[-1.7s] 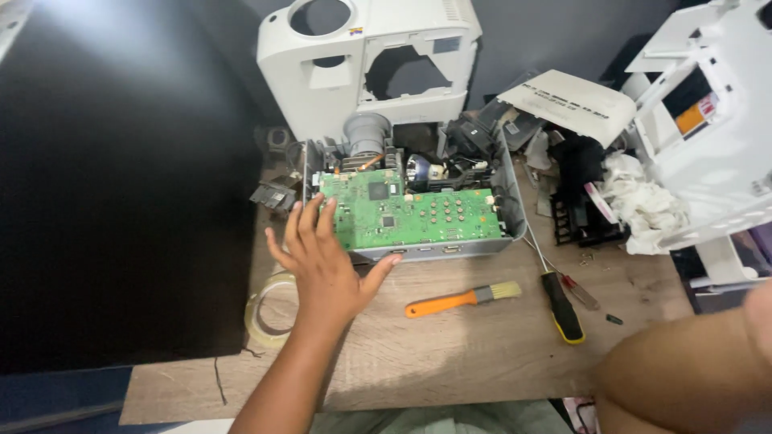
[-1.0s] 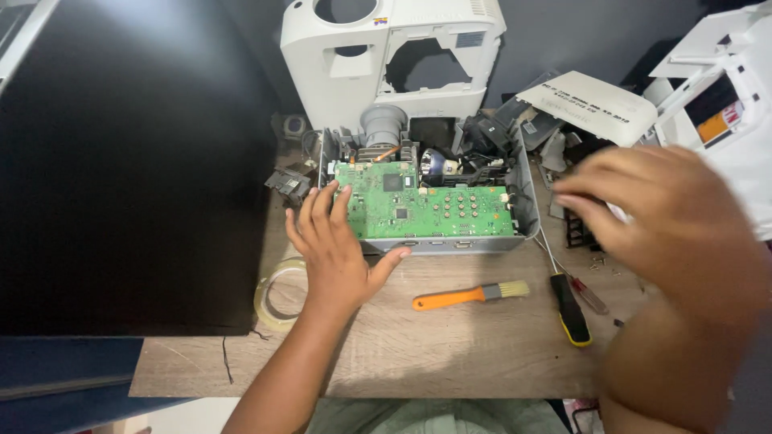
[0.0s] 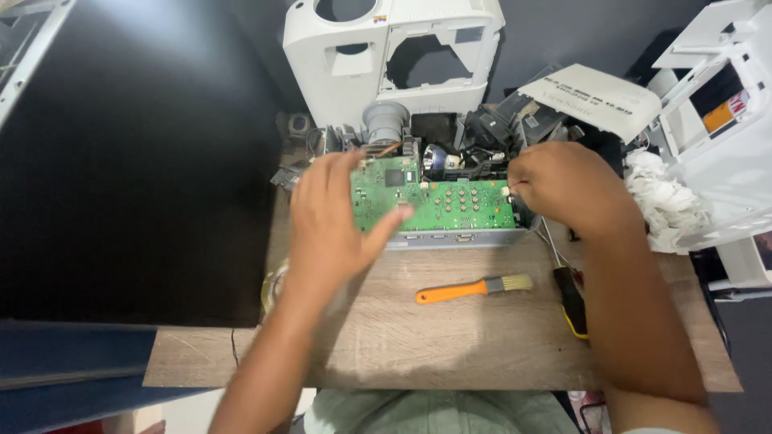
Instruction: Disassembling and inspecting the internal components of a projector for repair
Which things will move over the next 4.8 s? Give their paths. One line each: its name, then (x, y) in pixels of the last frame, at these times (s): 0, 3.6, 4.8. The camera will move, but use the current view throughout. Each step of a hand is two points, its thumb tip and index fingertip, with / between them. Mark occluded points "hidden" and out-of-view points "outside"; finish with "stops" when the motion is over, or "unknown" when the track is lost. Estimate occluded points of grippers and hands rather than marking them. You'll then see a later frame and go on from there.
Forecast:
right hand: (527, 186)/(525, 192) (604, 275)/(616, 274) (518, 170)/(517, 164)

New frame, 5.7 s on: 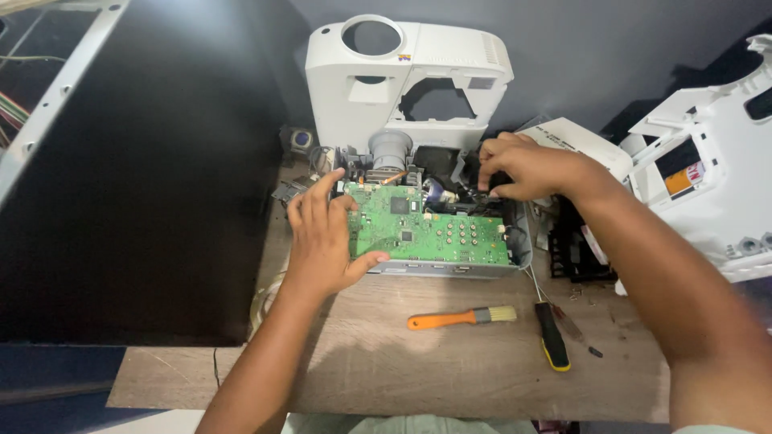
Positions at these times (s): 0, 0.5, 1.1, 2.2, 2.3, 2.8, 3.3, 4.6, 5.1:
projector lamp bulb with wires: (438, 192) (438, 193) (440, 198) (444, 196) (448, 194) (449, 173) (311, 270) (289, 242) (281, 253)
left hand: (394, 261)/(353, 211) (394, 262)/(359, 204) (391, 262)/(364, 196) (396, 271)/(368, 199) (395, 270)/(368, 199) (356, 251)/(316, 183) (261, 407)/(269, 289) (341, 366)/(334, 267) (309, 381)/(277, 399)
right hand: (490, 200)/(488, 189) (491, 204)/(489, 195) (494, 201)/(488, 193) (497, 185)/(492, 178) (500, 176)/(496, 172) (518, 137)/(511, 138) (352, 196)/(341, 201) (293, 208)/(281, 208) (489, 252)/(481, 239)

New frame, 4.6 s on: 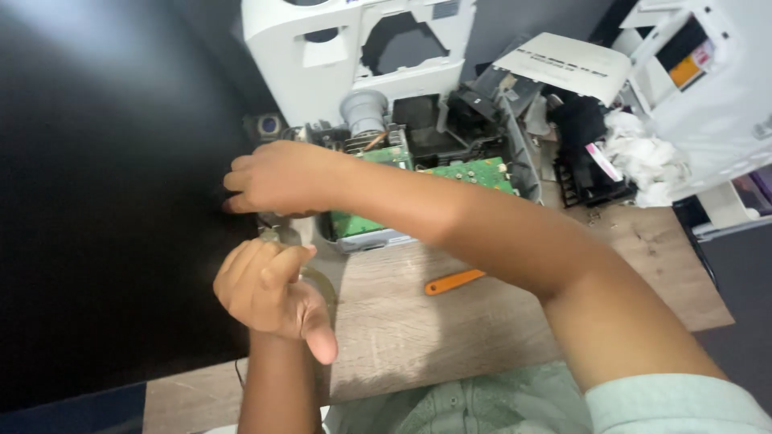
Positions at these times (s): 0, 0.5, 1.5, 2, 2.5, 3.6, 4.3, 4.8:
projector lamp bulb with wires: (270, 236) (262, 253) stops
left hand: (340, 354)/(313, 249) (322, 373)/(294, 398) unknown
right hand: (266, 200)/(252, 203) (483, 196)/(471, 184) (492, 182)/(487, 174) (481, 172)/(479, 160) (493, 177)/(491, 165) (494, 175)/(494, 146) (502, 161)/(505, 125) (471, 181)/(497, 129)

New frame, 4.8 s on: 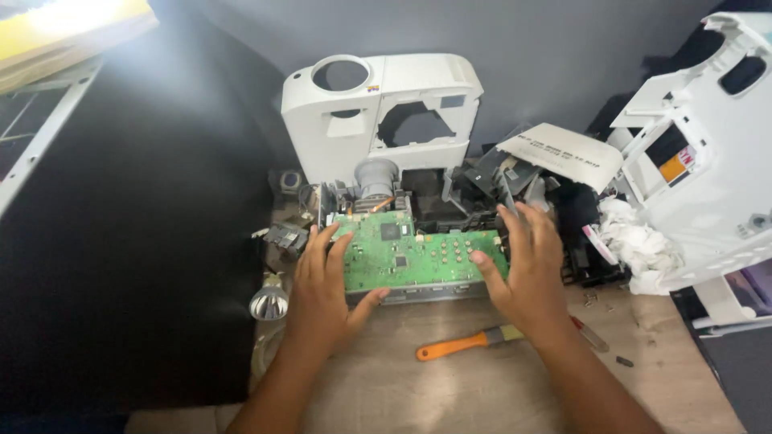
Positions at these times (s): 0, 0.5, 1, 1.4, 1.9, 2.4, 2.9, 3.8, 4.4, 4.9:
right hand: (474, 254)/(500, 209) (474, 255)/(511, 200) (485, 252)/(521, 203) (482, 252)/(518, 201) (491, 246)/(520, 201) (487, 249)/(518, 201) (487, 249)/(517, 202) (482, 247)/(513, 201) (484, 247)/(512, 199) (503, 196)/(512, 171)

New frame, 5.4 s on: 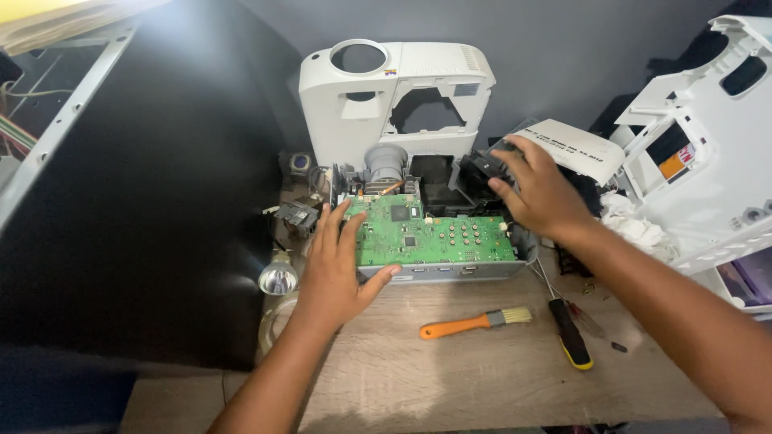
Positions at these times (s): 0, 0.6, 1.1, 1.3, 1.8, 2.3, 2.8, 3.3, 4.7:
black cooling fan: (480, 176) (478, 179) (477, 179) (476, 181) (478, 175) (476, 174) (481, 169) (486, 168) (458, 194)
left hand: (399, 267)/(362, 214) (397, 268)/(362, 214) (395, 267)/(361, 212) (396, 266)/(361, 213) (397, 266)/(362, 212) (398, 265)/(353, 207) (398, 268)/(352, 206) (398, 269)/(352, 205) (442, 234)/(431, 172)
right hand: (492, 181)/(494, 152) (480, 167)/(479, 160) (481, 168)/(478, 154) (477, 165)/(479, 156) (477, 179)/(491, 167) (481, 169)/(499, 161) (496, 155)/(503, 142) (512, 161)/(514, 137) (507, 340)/(500, 321)

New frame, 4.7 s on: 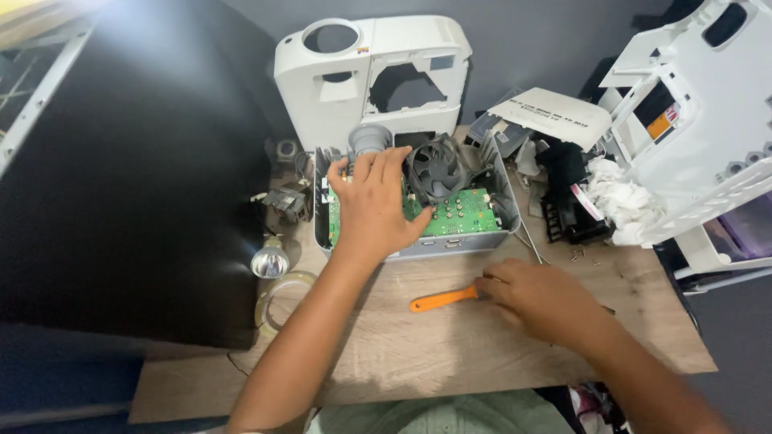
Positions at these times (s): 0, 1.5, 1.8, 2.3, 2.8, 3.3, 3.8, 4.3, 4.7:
orange-handled brush: (464, 294) (447, 245) (577, 117) (512, 138) (535, 112) (476, 131) (466, 135) (466, 136) (490, 124)
left hand: (424, 211)/(407, 149) (416, 197)/(410, 133) (414, 204)/(410, 137) (416, 202)/(411, 138) (419, 205)/(410, 138) (421, 205)/(407, 140) (424, 199)/(407, 140) (425, 202)/(408, 140) (432, 199)/(406, 142)
right hand: (495, 312)/(488, 294) (463, 240)/(442, 228) (561, 99)/(515, 113) (479, 137)/(484, 124) (503, 109)/(504, 97) (457, 146)/(459, 142) (446, 157)/(445, 149) (453, 158)/(457, 153) (463, 129)/(466, 125)

